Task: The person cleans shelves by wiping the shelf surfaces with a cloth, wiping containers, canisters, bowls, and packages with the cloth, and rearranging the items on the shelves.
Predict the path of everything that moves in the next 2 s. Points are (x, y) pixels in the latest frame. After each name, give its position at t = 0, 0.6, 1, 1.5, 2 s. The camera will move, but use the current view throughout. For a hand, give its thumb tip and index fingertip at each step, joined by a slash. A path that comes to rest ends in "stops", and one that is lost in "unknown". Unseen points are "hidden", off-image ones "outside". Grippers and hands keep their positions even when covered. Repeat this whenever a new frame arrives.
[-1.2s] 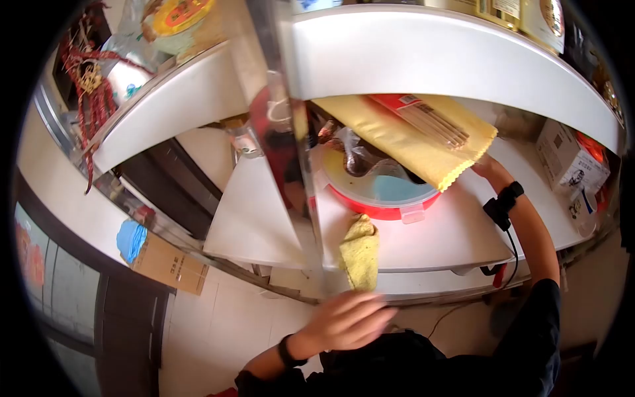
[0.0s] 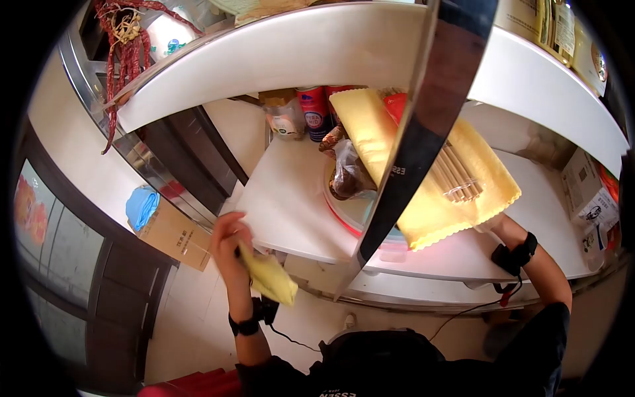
small yellow cleaning cloth: (270, 277) (296, 259) (296, 268) (283, 305) (280, 291)
round red container with clear lid: (382, 203) (349, 213) (334, 212) (307, 225) (292, 208)
large yellow cloth with scalloped edge: (429, 184) (376, 170) (361, 172) (319, 169) (294, 155)
red pack of bamboo skewers: (439, 154) (387, 138) (373, 138) (330, 139) (297, 127)
clear plastic bag with brown contents: (346, 166) (316, 187) (304, 198) (295, 222) (279, 201)
left hand: (234, 229)/(242, 218) (293, 199)/(293, 192) (277, 217)/(280, 212) (265, 254)/(268, 251) (253, 245)/(254, 241)
right hand: (459, 206)/(442, 181) (441, 195)/(427, 170) (414, 175)/(405, 154) (380, 163)/(373, 144) (346, 159)/(341, 141)

